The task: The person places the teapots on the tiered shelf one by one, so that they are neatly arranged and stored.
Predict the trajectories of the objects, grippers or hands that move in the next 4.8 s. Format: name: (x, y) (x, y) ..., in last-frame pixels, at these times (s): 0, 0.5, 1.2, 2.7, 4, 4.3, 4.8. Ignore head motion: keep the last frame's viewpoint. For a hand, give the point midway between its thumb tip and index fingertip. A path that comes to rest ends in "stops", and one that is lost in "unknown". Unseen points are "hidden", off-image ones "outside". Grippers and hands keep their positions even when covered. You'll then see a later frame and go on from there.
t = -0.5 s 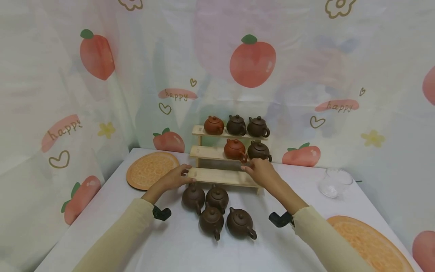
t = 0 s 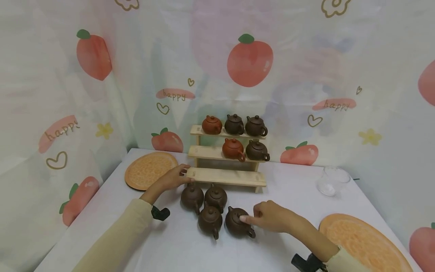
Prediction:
dark brown clay teapot: (237, 221) (239, 221) (242, 218) (225, 176) (207, 147) stops
right hand: (257, 220) (256, 235) (260, 231) (240, 188) (219, 155) (219, 155) (222, 162)

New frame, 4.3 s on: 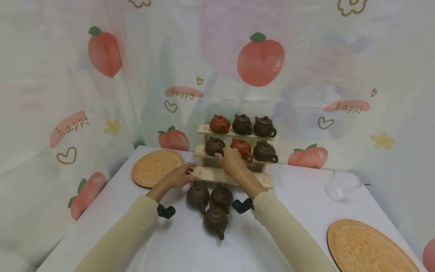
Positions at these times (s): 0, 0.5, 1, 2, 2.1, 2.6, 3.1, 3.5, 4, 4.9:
dark brown clay teapot: (222, 198) (222, 198) (222, 198) (223, 198) (223, 198) (229, 200) (249, 205) (262, 193) (267, 179) (267, 177)
right hand: (226, 155) (229, 162) (234, 192) (239, 211) (239, 211) (246, 212) (268, 217) (279, 207) (283, 192) (282, 189)

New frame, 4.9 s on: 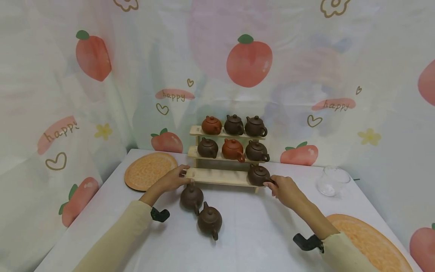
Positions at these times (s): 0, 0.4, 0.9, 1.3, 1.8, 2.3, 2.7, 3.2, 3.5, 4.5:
dark brown clay teapot: (210, 220) (210, 220) (210, 220) (210, 220) (211, 222) (212, 222) (224, 218) (230, 211) (233, 194) (233, 173)
right hand: (274, 187) (275, 191) (260, 216) (228, 235) (231, 235) (232, 233) (243, 229) (248, 220) (250, 205) (248, 182)

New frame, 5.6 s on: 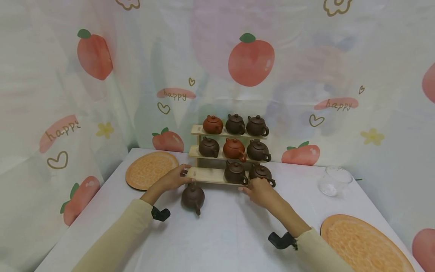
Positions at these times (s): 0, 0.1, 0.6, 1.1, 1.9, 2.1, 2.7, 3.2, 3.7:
round dark brown clay teapot: (193, 196) (193, 196) (193, 196) (193, 197) (198, 199) (201, 201) (209, 194) (209, 178) (207, 172)
right hand: (251, 193) (251, 199) (216, 212) (208, 211) (215, 210) (219, 211) (227, 204) (226, 189) (221, 182)

